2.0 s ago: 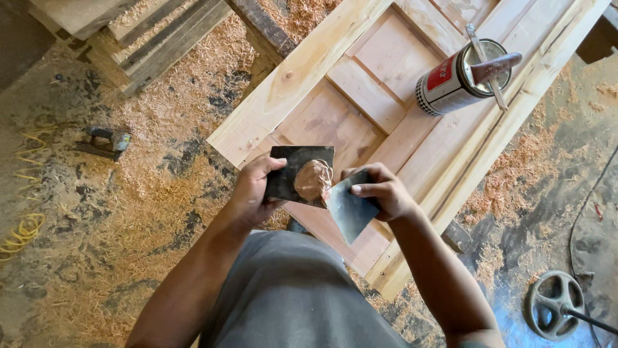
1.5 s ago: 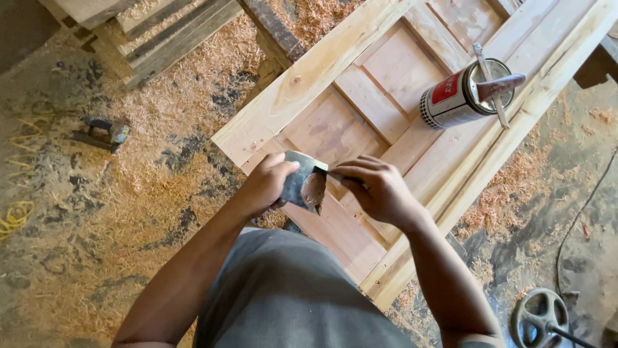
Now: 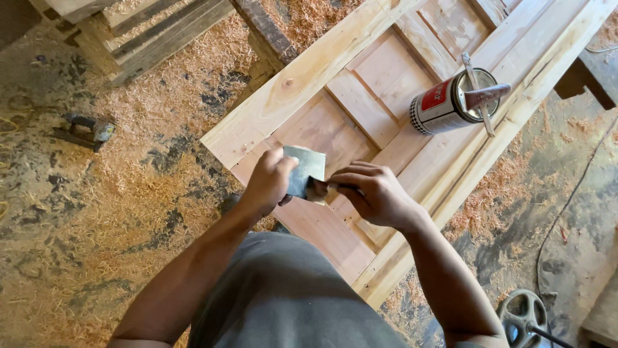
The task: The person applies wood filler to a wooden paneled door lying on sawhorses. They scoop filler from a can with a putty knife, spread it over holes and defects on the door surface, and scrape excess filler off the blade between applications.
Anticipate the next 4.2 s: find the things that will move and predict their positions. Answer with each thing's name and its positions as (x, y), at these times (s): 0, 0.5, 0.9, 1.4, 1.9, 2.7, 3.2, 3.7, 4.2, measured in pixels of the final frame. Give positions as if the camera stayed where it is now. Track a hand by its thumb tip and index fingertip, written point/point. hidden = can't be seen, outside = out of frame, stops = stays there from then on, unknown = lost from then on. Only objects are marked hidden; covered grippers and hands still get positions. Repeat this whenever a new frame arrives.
dark rectangular metal scraper: (303, 173) (320, 171) (333, 166) (318, 166) (305, 158) (322, 179) (310, 162) (314, 152) (321, 190)
dark rectangular metal scraper: (333, 185) (346, 183) (362, 181) (385, 172) (356, 185) (374, 173) (369, 183) (378, 175) (363, 178)
left hand: (293, 160)/(304, 159) (301, 160)/(303, 161) (315, 156)/(317, 160) (301, 149)/(310, 149) (291, 148)/(295, 150) (310, 165)/(323, 163) (297, 149)/(303, 152) (292, 142)/(292, 145) (314, 169)/(317, 175)
right hand: (337, 189)/(330, 181) (358, 193)/(357, 182) (367, 195)/(366, 189) (390, 171)/(384, 159) (366, 187)/(356, 178) (384, 169)/(377, 160) (372, 178)/(366, 170) (389, 183)/(382, 176) (360, 174)/(357, 164)

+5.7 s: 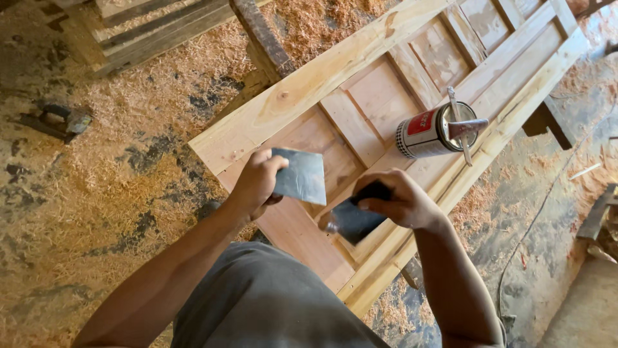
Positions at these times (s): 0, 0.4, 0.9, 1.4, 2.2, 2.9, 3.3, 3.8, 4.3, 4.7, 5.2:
dark rectangular metal scraper: (297, 176) (313, 183) (316, 208) (311, 196) (311, 215) (313, 190) (311, 203) (309, 215) (304, 175) (318, 183) (313, 209)
dark rectangular metal scraper: (359, 215) (359, 208) (372, 194) (369, 205) (359, 198) (358, 208) (383, 200) (351, 200) (369, 223) (357, 208) (372, 191)
left hand: (286, 160)/(290, 162) (291, 169)/(293, 168) (312, 185)/(315, 189) (294, 176)/(295, 179) (307, 189)/(306, 194) (292, 174)/(293, 177) (303, 178)/(314, 179) (305, 189)/(296, 195) (292, 155)/(295, 158) (298, 166)/(300, 168) (308, 184)/(317, 187)
right hand: (359, 207)/(355, 197) (357, 218)/(356, 211) (373, 189)/(369, 180) (372, 207)/(371, 199) (356, 195)/(356, 184) (354, 217)/(353, 212) (389, 195)/(390, 188) (347, 192)/(348, 187) (374, 216)/(373, 211) (357, 218)/(359, 211) (374, 184)/(376, 177)

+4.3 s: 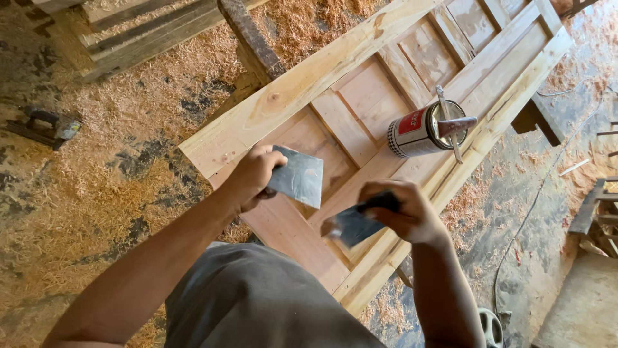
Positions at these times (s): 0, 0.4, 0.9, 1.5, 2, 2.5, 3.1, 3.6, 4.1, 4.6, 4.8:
dark rectangular metal scraper: (295, 176) (308, 183) (303, 209) (293, 181) (306, 184) (297, 172) (284, 205) (292, 155) (305, 174) (299, 179) (294, 148)
dark rectangular metal scraper: (359, 221) (347, 207) (362, 190) (336, 208) (340, 202) (338, 204) (356, 201) (322, 208) (315, 205) (324, 225) (307, 226)
left hand: (282, 156)/(285, 159) (288, 166)/(290, 168) (298, 184)/(307, 187) (283, 167)/(289, 173) (287, 172)/(288, 173) (276, 162)/(283, 159) (276, 182)/(289, 181) (286, 141)/(290, 143) (299, 154)/(319, 158) (303, 158)/(320, 171) (291, 127)/(307, 134)
right hand: (364, 214)/(363, 210) (348, 217)/(349, 209) (363, 183)/(366, 176) (338, 200)/(335, 194) (340, 217)/(343, 204) (342, 218)/(343, 210) (364, 195)/(360, 186) (330, 203)/(330, 193) (305, 214)/(313, 198) (341, 224)/(340, 216) (322, 219)/(320, 213)

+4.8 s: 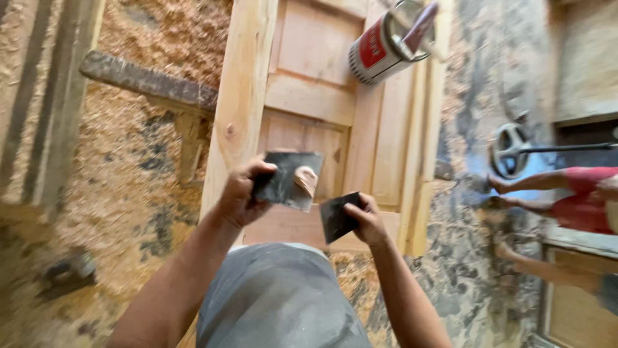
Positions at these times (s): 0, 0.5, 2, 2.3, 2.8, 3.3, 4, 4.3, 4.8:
dark rectangular metal scraper: (288, 180) (228, 181) (263, 171) (269, 163) (266, 161) (265, 161) (265, 159) (261, 161) (234, 166)
dark rectangular metal scraper: (341, 217) (322, 227) (314, 222) (321, 209) (313, 200) (308, 208) (315, 210) (305, 206) (295, 219)
left hand: (270, 165)/(287, 155) (210, 182)/(220, 169) (256, 178)/(265, 167) (265, 171)/(274, 157) (264, 170)/(273, 154) (263, 169)/(272, 156) (262, 168)/(268, 152) (255, 169)/(261, 153) (182, 199)/(169, 187)
right hand: (349, 203)/(343, 197) (324, 224)/(321, 219) (320, 224)/(318, 215) (328, 208)/(327, 199) (320, 199)/(319, 191) (316, 208)/(314, 201) (322, 207)/(319, 200) (315, 207)/(313, 199) (302, 218)/(302, 209)

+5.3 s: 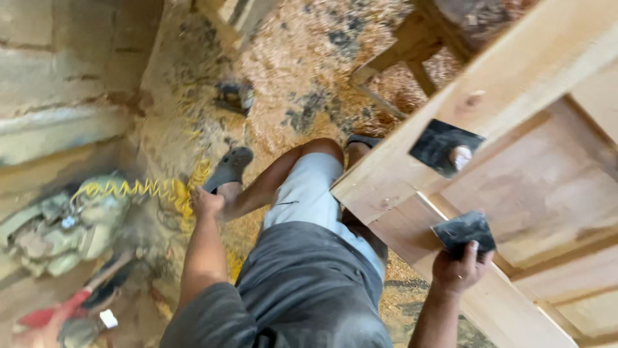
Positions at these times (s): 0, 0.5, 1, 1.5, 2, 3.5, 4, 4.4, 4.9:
dark rectangular metal scraper: (446, 148) (446, 148) (446, 148) (446, 148) (446, 148) (446, 148) (447, 154) (425, 151) (414, 160)
dark rectangular metal scraper: (464, 236) (472, 236) (489, 243) (494, 247) (498, 249) (492, 239) (450, 235) (427, 235) (437, 254)
left hand: (218, 191)/(192, 180) (202, 203)/(195, 195) (212, 191)/(210, 191) (209, 189)/(210, 190) (188, 185)/(188, 185) (270, 142)/(278, 120) (406, 166)/(443, 126) (389, 160)/(428, 120) (387, 158)/(408, 137)
right hand: (474, 242)/(482, 229) (483, 242)/(484, 231) (502, 252)/(498, 242) (506, 254)/(508, 243) (504, 259)/(502, 251) (501, 244)/(512, 229) (454, 242)/(462, 234) (433, 242)/(439, 232) (438, 262)/(448, 255)

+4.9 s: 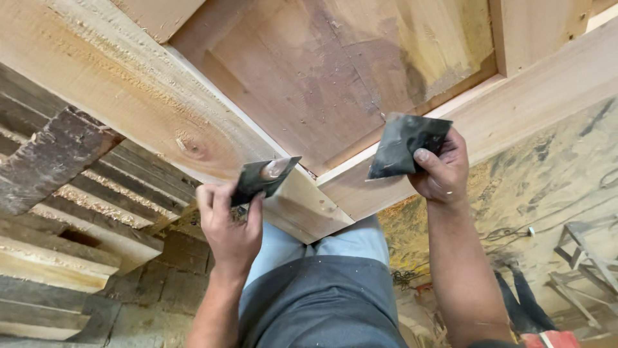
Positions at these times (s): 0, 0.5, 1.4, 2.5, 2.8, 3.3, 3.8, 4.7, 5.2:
dark rectangular metal scraper: (264, 179) (255, 143) (284, 143) (209, 140) (207, 142) (203, 137) stops
dark rectangular metal scraper: (408, 146) (383, 196) (331, 195) (308, 177) (313, 183) (331, 174) (317, 165) (324, 181) (361, 171)
left hand: (263, 194)/(239, 176) (223, 142)/(231, 134) (263, 132)/(276, 121) (170, 137)/(181, 126) (168, 137)/(181, 125) (166, 135)/(175, 124) (167, 135)/(176, 125) (168, 138)/(176, 128) (164, 138)/(170, 129)
right hand: (419, 151)/(418, 127) (386, 196)/(378, 187) (360, 223)/(333, 199) (317, 193)/(312, 174) (324, 192)/(316, 178) (341, 180)/(338, 169) (324, 173)/(324, 166) (335, 187)/(329, 175) (367, 176)/(366, 169)

